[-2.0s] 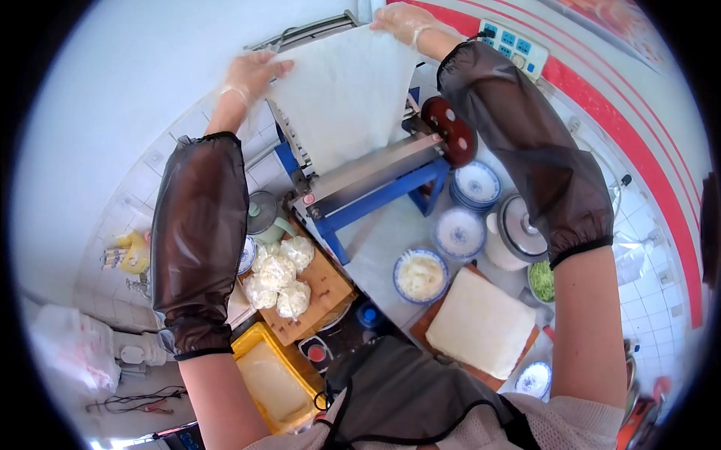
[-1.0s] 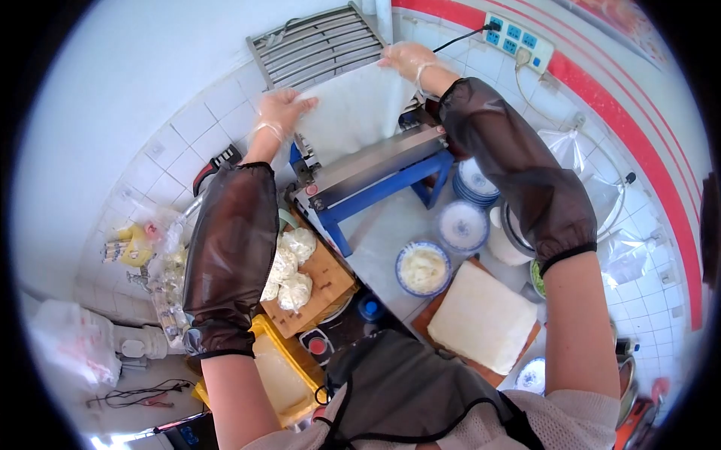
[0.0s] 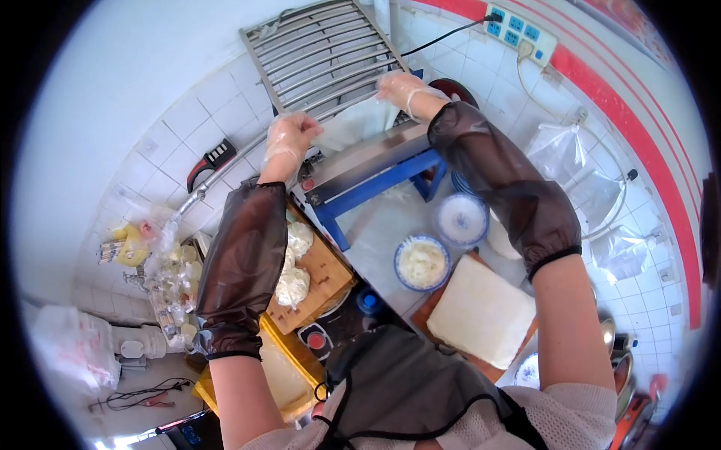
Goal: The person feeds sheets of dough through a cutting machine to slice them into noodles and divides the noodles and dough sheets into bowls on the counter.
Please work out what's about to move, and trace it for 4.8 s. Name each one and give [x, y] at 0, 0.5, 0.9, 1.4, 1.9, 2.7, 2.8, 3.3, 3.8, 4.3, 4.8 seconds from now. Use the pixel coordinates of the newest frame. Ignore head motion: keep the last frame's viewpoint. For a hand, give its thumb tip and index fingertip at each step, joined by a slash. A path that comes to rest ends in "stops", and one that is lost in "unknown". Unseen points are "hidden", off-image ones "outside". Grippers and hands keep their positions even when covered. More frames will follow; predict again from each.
thin white dough sheet: [481, 312] [481, 312] [481, 312] [481, 312] [481, 312] [481, 312] [481, 312] [481, 312] [481, 312] [481, 312] [527, 329]
bunch of cut white noodles: hidden hidden hidden hidden [402, 211] [461, 220] stops
left hand: [318, 129]/[313, 129] [371, 231]/[359, 217] [377, 201]/[370, 192] [358, 212]/[349, 209] [398, 201]/[398, 195] [369, 212]/[362, 204] [373, 206]/[367, 203] [461, 232]/[469, 224] [509, 358]/[511, 355] [509, 365]/[511, 359] [499, 337]/[497, 336]
right hand: [377, 95]/[384, 91] [421, 175]/[421, 178] [369, 188]/[371, 182] [386, 180]/[389, 177] [408, 201]/[410, 199] [497, 244]/[492, 238] [497, 268]/[493, 263] [512, 347]/[516, 346] [512, 357]/[511, 361] [509, 369]/[505, 368] [510, 359]/[510, 357]

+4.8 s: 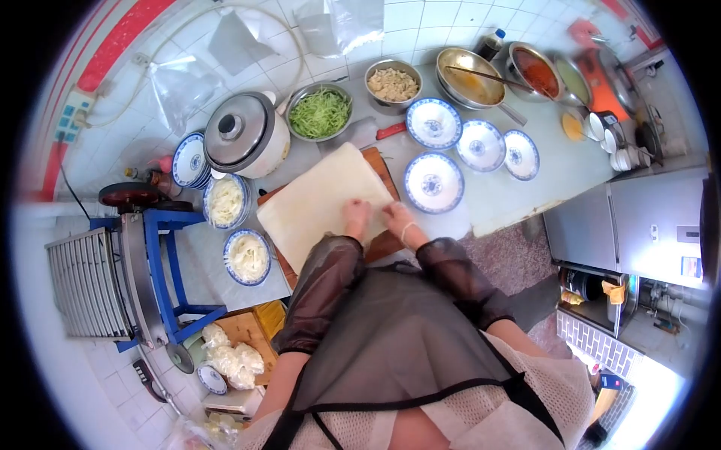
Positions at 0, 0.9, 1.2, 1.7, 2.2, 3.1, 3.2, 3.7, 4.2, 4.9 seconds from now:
thin white dough sheet: [324, 206] [308, 202] [322, 206] [243, 253] [180, 286] [88, 282] [86, 283] [94, 279] [97, 282] [103, 278]
left hand: [361, 206]/[359, 207] [343, 179]/[337, 175] [286, 193]/[284, 189] [173, 279]/[175, 271] [115, 328]/[115, 321] [63, 342]/[59, 342] [58, 337]/[54, 339] [63, 332]/[59, 333] [71, 336]/[66, 337] [78, 328]/[74, 330]
right hand: [387, 211]/[387, 207] [341, 186]/[336, 176] [355, 196]/[352, 174] [354, 199]/[348, 177] [130, 304]/[122, 286] [41, 271]/[39, 263] [39, 266]/[39, 262] [45, 256]/[43, 249] [49, 270]/[49, 265] [59, 265]/[57, 262]

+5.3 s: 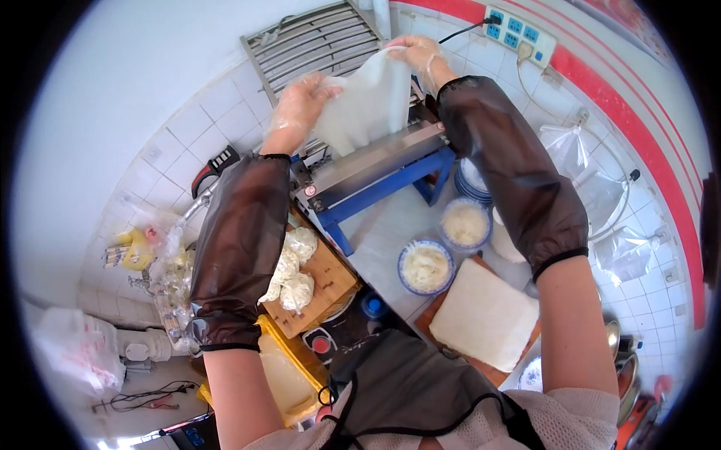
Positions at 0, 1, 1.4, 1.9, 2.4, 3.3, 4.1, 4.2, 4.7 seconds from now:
thin white dough sheet: [366, 107] [375, 125] [379, 128] hidden hidden hidden hidden hidden hidden
bunch of cut white noodles: hidden hidden hidden hidden hidden [415, 238] [532, 378] stops
left hand: [338, 91]/[316, 77] [351, 130]/[342, 124] [349, 143]/[346, 137] [371, 209]/[357, 199] [372, 225]/[362, 214] [419, 241]/[416, 231] [543, 383]/[553, 373] [540, 383]/[551, 374] [435, 302]/[435, 292]
right hand: [391, 52]/[387, 48] [394, 97]/[389, 94] [396, 111]/[392, 109] [408, 180]/[409, 173] [380, 199]/[383, 194] [430, 234]/[425, 235] [554, 385]/[557, 379] [553, 385]/[553, 381] [540, 335]/[541, 332]

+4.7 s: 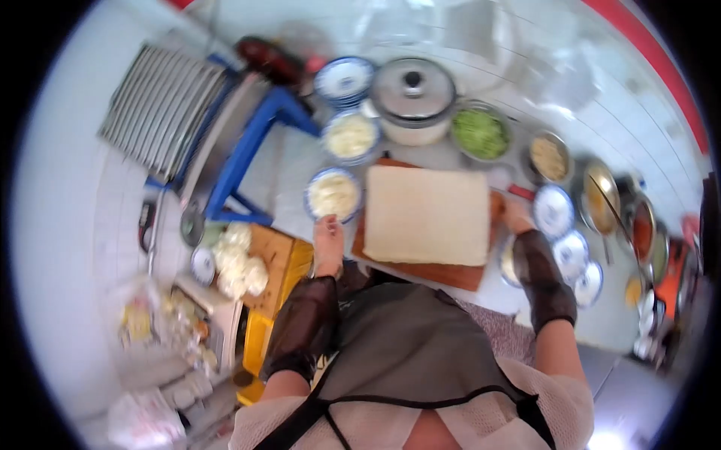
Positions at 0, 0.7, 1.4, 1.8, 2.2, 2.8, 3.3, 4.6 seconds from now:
left hand: [339, 228]/[335, 218] [288, 193]/[288, 194] [326, 206]/[324, 202] [519, 245]/[520, 239] [501, 251]/[502, 246] [500, 247]/[501, 243] [506, 253]/[512, 237] [482, 258]/[477, 251]
right hand: [503, 210]/[503, 205] [543, 220]/[546, 210] [408, 244]/[408, 240] [536, 265]/[538, 264] [516, 288]/[517, 286] [514, 294]/[516, 292] [501, 284]/[500, 283] [487, 257]/[488, 255]

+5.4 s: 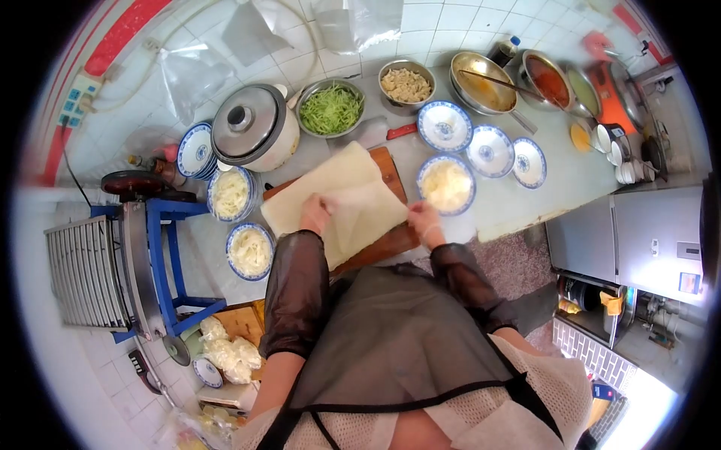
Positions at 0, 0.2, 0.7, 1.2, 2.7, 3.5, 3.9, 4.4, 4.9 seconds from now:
thin white dough sheet: [341, 208] [339, 208] [340, 211] [319, 220] [152, 320] [72, 288] [78, 290] [80, 293] [88, 293]
left hand: [323, 193]/[327, 199] [319, 188]/[324, 193] [329, 191]/[325, 189] [264, 202]/[265, 201] [137, 361]/[132, 358] [50, 333]/[52, 330] [54, 333]/[56, 331] [60, 337]/[62, 333] [70, 332]/[72, 330]
right hand: [407, 211]/[408, 208] [405, 205]/[406, 201] [375, 193]/[374, 191] [361, 193]/[358, 185] [88, 283]/[86, 279] unknown

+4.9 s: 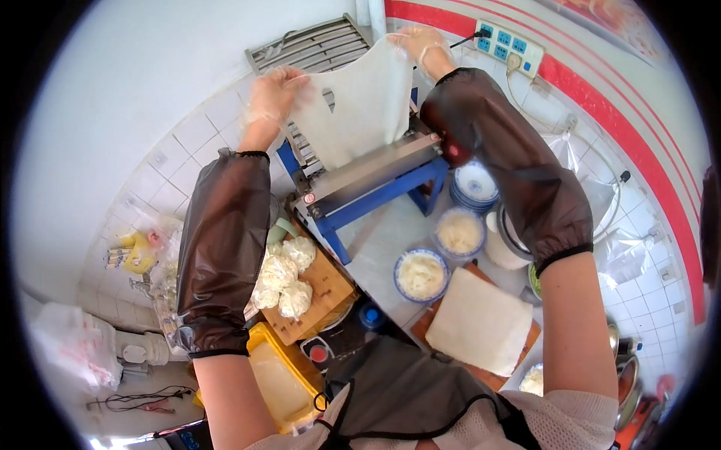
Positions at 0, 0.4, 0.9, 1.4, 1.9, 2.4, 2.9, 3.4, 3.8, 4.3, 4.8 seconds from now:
thin white dough sheet: [358, 108] [357, 118] [363, 130] [365, 143] [359, 151] hidden hidden hidden hidden hidden hidden
bunch of cut white noodles: hidden hidden hidden hidden hidden hidden hidden [399, 215] [557, 295] [584, 353] [582, 357]
left hand: [306, 77]/[305, 80] [313, 97]/[312, 98] [326, 120]/[321, 119] [336, 139]/[328, 138] [352, 203]/[348, 198] [376, 214]/[371, 207] [359, 231]/[352, 227] [399, 224]/[392, 216] [545, 306]/[540, 290] [579, 363]/[583, 353] [514, 374]/[519, 367]
right hand: [387, 39]/[398, 40] [386, 53]/[392, 60] [383, 83]/[392, 82] [384, 107]/[393, 104] [413, 153]/[414, 155] [372, 194]/[377, 189] [382, 216]/[387, 210] [395, 227]/[400, 221] [544, 307]/[547, 296] [574, 351]/[578, 345] [547, 369]/[547, 365]

